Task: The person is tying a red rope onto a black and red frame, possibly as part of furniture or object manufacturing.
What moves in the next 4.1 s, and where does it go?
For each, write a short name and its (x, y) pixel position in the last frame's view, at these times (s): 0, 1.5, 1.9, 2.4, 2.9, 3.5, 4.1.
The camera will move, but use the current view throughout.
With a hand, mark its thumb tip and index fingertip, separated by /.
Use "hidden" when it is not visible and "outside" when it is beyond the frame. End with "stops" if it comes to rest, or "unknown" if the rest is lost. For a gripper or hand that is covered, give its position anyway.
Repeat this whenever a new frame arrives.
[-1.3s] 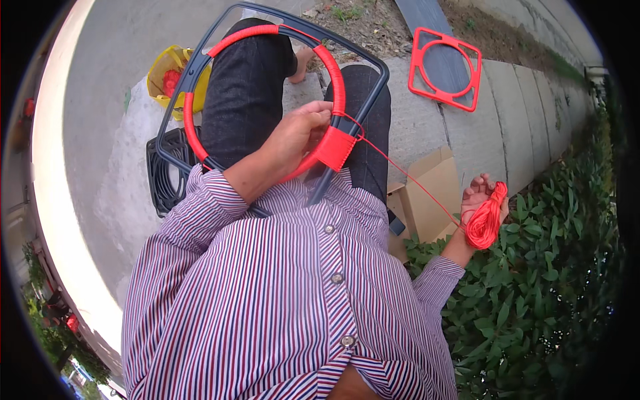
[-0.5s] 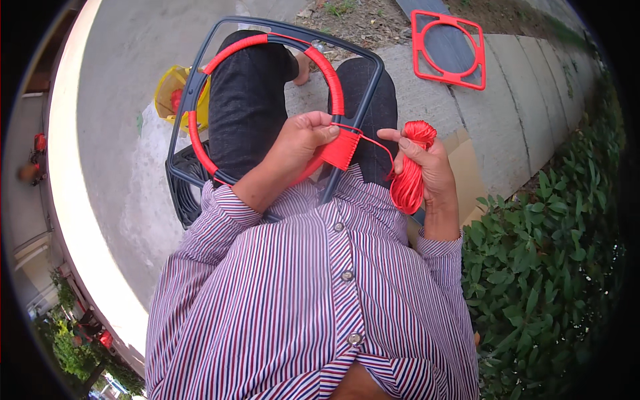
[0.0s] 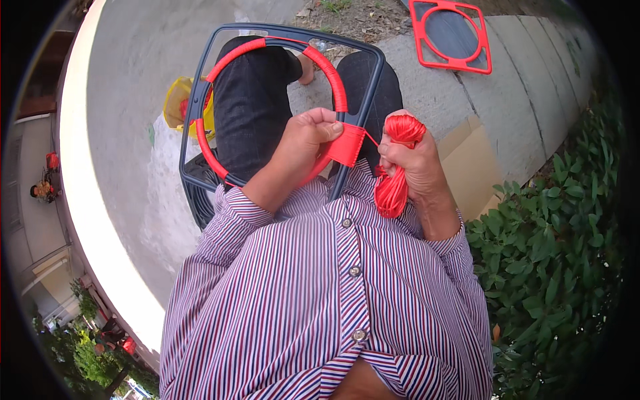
bundle of red rope: (396, 165) (359, 95) (469, 163) (394, 163) (408, 177) (378, 84) (311, 99)
left hand: (339, 126)/(344, 120) (306, 110)/(310, 86) (320, 110)/(328, 103) (334, 123)/(354, 110) (328, 119)/(339, 113) (321, 106)/(323, 88) (339, 134)/(350, 112)
right hand: (391, 138)/(397, 128) (359, 105)/(362, 80) (473, 136)/(465, 138) (382, 147)/(381, 142) (398, 158)/(403, 167) (384, 96)/(390, 64) (355, 138)/(356, 113)

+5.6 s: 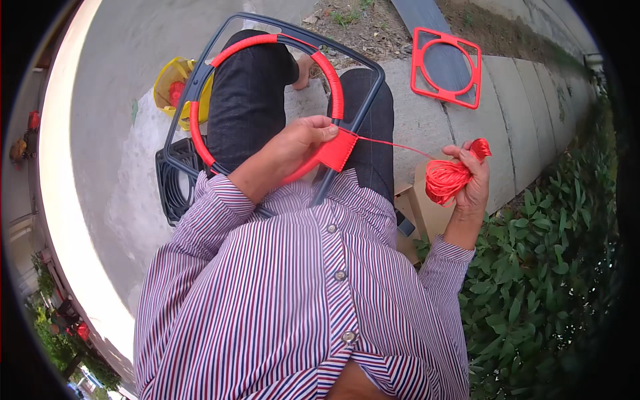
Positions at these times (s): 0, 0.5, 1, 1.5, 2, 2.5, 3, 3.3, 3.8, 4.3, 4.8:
black frame with red-wrapped ring: (267, 113) (268, 91) (278, 102) (274, 104) (270, 107) (276, 104) (266, 107) (264, 109) (267, 111) (270, 112) (273, 111)
bundle of red rope: (454, 174) (430, 204) (363, 164) (323, 112) (389, 165) (464, 168) (405, 169) (397, 191) (421, 136) (338, 93) (396, 127)
left hand: (336, 124)/(343, 127) (345, 110)/(353, 121) (336, 102)/(351, 106) (332, 119)/(324, 89) (322, 106)/(328, 97) (334, 108)/(362, 100) (327, 119)/(352, 114) (326, 121)/(343, 121) (328, 117)/(344, 119) (324, 127)/(333, 108) (329, 129)/(343, 120)
right hand: (468, 154)/(469, 148) (456, 216)/(454, 177) (342, 130)/(366, 92) (353, 125)/(362, 103) (405, 146)/(409, 141) (485, 156)/(474, 145) (406, 141)/(407, 146) (394, 172)/(397, 176) (418, 123)/(426, 105) (375, 127)/(388, 103) (422, 145)/(416, 130)

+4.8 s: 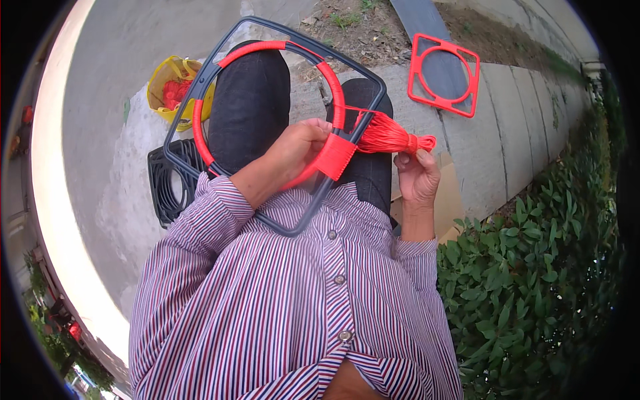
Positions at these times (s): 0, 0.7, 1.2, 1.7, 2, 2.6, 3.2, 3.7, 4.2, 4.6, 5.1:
bundle of red rope: (391, 137) (390, 171) (507, 216) (356, 212) (352, 181) (306, 131) (404, 172) (402, 156) (474, 199) (399, 179) (395, 192)
left hand: (324, 138)/(339, 129) (334, 139)/(340, 136) (325, 122)/(337, 130) (310, 109)/(344, 127) (312, 112)/(336, 129) (305, 118)/(305, 124) (315, 114)/(325, 114) (327, 114)/(342, 118) (322, 122)/(349, 125) (326, 131)/(352, 130) (332, 132)/(348, 131)
right hand: (416, 156)/(411, 141) (379, 151)/(384, 142) (508, 206)/(507, 198) (335, 193)/(338, 165) (327, 158)/(350, 119) (324, 143)/(341, 105) (407, 167)/(403, 162) (411, 151)/(417, 148) (497, 198)/(489, 187) (391, 152)/(391, 157) (391, 169)/(394, 172)

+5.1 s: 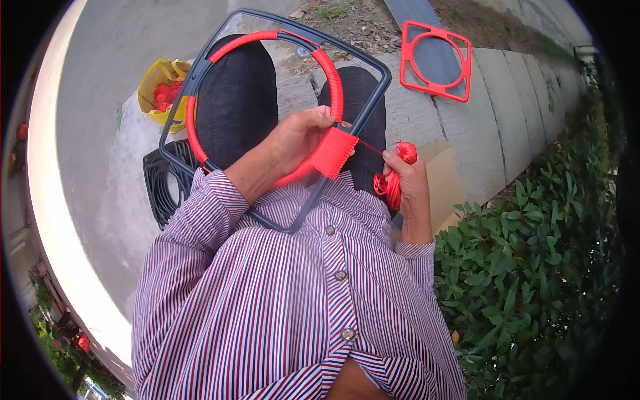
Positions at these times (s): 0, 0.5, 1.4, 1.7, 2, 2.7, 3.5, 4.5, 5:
bundle of red rope: (394, 178) (326, 110) (372, 117) (489, 217) (376, 167) (509, 219) (343, 141) (468, 187) (422, 174)
left hand: (328, 118)/(344, 117) (319, 113)/(321, 84) (328, 130)/(344, 122) (324, 123)/(339, 114) (333, 128)/(343, 123) (322, 105)/(339, 118) (314, 114)/(319, 105) (324, 98)/(342, 95) (319, 114)/(347, 115)
right hand: (389, 155)/(392, 158) (338, 118)/(338, 90) (398, 148)/(396, 132) (505, 207)/(495, 188) (380, 144)/(381, 133) (525, 206)/(521, 204) (380, 123)/(391, 101) (483, 166)/(474, 158) (426, 154)/(425, 156)

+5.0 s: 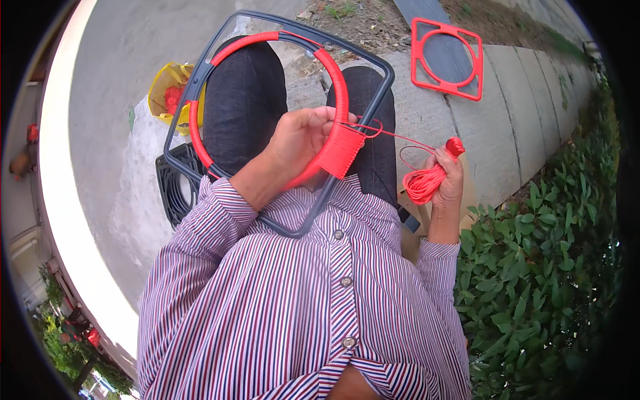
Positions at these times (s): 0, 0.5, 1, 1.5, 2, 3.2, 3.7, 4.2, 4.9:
bundle of red rope: (431, 175) (439, 203) (421, 144) (335, 91) (433, 162) (425, 174) (421, 204) (526, 231) (364, 162)
left hand: (322, 116)/(352, 116) (328, 123)/(343, 116) (328, 113)/(338, 112) (321, 125)/(332, 105) (326, 123)/(340, 115) (330, 120)/(334, 123) (348, 140)/(353, 130) (329, 122)/(345, 122) (328, 124)/(345, 117)
right hand: (436, 154)/(434, 157) (448, 183)/(445, 187) (417, 131)/(430, 119) (377, 125)/(398, 100) (469, 176)/(461, 156) (429, 154)/(430, 140) (425, 187)/(431, 167) (535, 228)/(531, 219) (377, 133)/(397, 90)

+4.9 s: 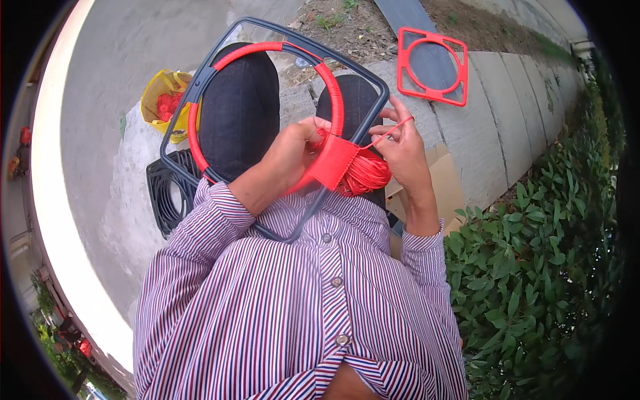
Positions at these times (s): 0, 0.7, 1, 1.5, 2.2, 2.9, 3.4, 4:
black frame with red-wrapped ring: (265, 121) (268, 121) (268, 122) (266, 122) (262, 121) (249, 123) (260, 122) (265, 116)
bundle of red rope: (355, 167) (411, 139) (394, 177) (386, 184) (392, 188) (430, 205) (397, 119) (300, 110)
left hand: (320, 131)/(336, 124) (307, 116)/(311, 100) (324, 115)/(333, 115) (322, 127)/(345, 129) (328, 134)/(341, 132) (308, 119)/(318, 112) (303, 106)/(318, 102) (335, 137)/(346, 121)
right hand: (367, 138)/(386, 97) (424, 143)/(420, 141) (408, 168)/(408, 165) (381, 161)/(376, 157) (387, 163)/(385, 166) (446, 186)/(440, 185) (390, 118)/(396, 105) (341, 140)/(348, 122)

